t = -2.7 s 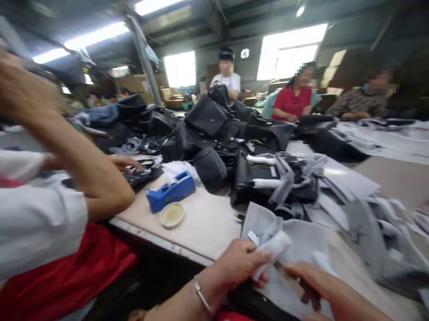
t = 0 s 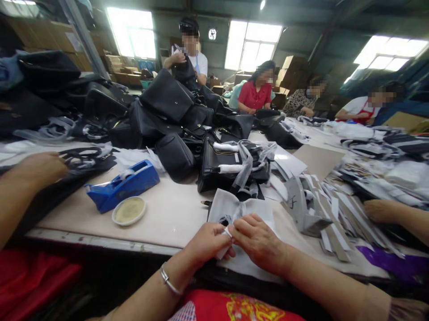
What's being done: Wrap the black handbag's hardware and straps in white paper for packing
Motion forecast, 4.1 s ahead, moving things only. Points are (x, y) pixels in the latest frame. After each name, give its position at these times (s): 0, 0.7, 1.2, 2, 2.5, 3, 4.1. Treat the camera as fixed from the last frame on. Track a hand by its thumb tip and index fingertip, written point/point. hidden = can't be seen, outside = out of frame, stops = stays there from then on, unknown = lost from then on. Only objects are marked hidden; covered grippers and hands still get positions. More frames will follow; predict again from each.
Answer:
black strap in translucent sleeve: (226, 227) (236, 222) (232, 223) (227, 224) (224, 223) (225, 224) (229, 223)
white paper strip: hidden hidden (341, 233) (325, 244) (231, 231) stops
left hand: (236, 235)/(235, 244) (244, 230)/(237, 242) unknown
right hand: (236, 241)/(229, 235) (323, 203)/(318, 202) (326, 210)/(327, 213) (326, 237)/(330, 246) (234, 236)/(236, 249) (233, 231)/(238, 246) (234, 236)/(237, 249)

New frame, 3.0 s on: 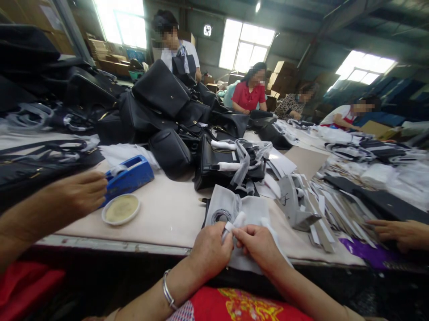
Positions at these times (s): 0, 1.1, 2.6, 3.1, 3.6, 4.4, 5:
black handbag covered with white sheet: (245, 239) (273, 244) (318, 248) (334, 247) (303, 224) (299, 241) (364, 197)
black strap in translucent sleeve: (225, 221) (230, 220) (239, 225) (243, 221) (231, 223) (236, 233) (240, 233)
white paper strip: (230, 227) (231, 226) (228, 221) (233, 212) hidden hidden (229, 227)
left hand: (229, 233)/(229, 238) (237, 229)/(235, 237) (229, 221)/(226, 217) (237, 213)/(231, 219) unknown
right hand: (233, 228)/(237, 242) (235, 232)/(238, 245) (261, 227)/(255, 224) (244, 206)/(240, 204) (227, 205)/(225, 207) (266, 196)/(262, 195) (279, 209)/(272, 211)

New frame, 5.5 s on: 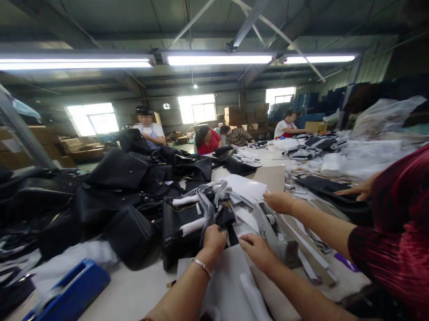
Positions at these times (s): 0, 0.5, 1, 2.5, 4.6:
black handbag with wrapped handles: (196, 227) (195, 226) (191, 217) (192, 222) (192, 222)
black strap in translucent sleeve: (232, 235) (231, 235) (222, 256) (243, 233) (237, 245)
left hand: (225, 231)/(225, 234) (180, 226)/(171, 216) (173, 219)/(171, 226) (246, 265)/(251, 269) (218, 189)/(224, 195)
right hand: (240, 241)/(238, 243) (228, 229)/(231, 236) (226, 281)/(230, 287) (272, 228)/(241, 229) (282, 283)/(261, 242)

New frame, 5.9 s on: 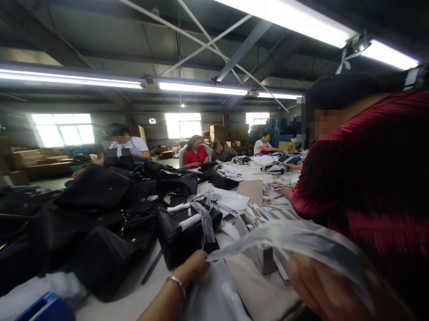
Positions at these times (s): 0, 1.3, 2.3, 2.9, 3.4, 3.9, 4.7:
black strap in translucent sleeve: (288, 236) (193, 254) (201, 252) (202, 252) (202, 252) (203, 254) (204, 260)
left hand: (213, 264)/(209, 268) (206, 277)/(207, 291) (207, 284)/(205, 285) unknown
right hand: (314, 248)/(296, 270) (207, 288)/(211, 309) (217, 290)/(210, 305) unknown

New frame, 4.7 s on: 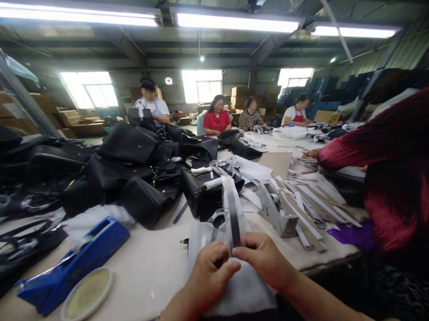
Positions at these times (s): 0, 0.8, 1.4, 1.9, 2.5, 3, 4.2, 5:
black strap in translucent sleeve: (233, 216) (231, 215) (234, 223) (225, 233) (231, 232) (229, 231) (234, 234) (238, 232)
left hand: (236, 256)/(231, 268) (235, 255)/(236, 263) (233, 261)/(233, 273) (235, 264)/(230, 276) (236, 260)/(238, 272) (226, 241)/(226, 254) (239, 246)/(240, 256) unknown
right hand: (232, 250)/(240, 258) (231, 245)/(238, 254) (236, 249)/(235, 261) (231, 263)/(232, 268) (238, 243)/(242, 255) (233, 260)/(230, 262) (238, 233)/(242, 241) (246, 248)/(245, 254)

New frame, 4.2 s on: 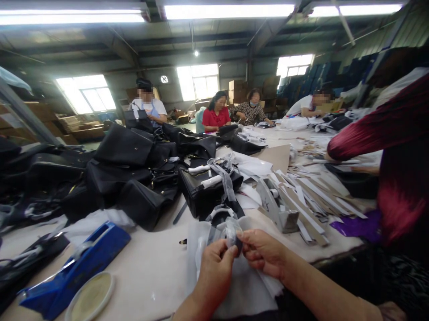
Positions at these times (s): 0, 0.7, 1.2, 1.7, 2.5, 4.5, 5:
black handbag covered with white sheet: (238, 281) (238, 281) (238, 281) (238, 290) (223, 286) hidden hidden
black strap in translucent sleeve: (231, 234) (235, 232) (237, 236) (235, 237) (243, 249) hidden hidden
right hand: (235, 233)/(240, 241) (243, 248)/(242, 255) (268, 278)/(271, 281) (269, 287)/(278, 300) (252, 280)/(257, 295) (296, 188)/(302, 192) (301, 170)/(302, 174)

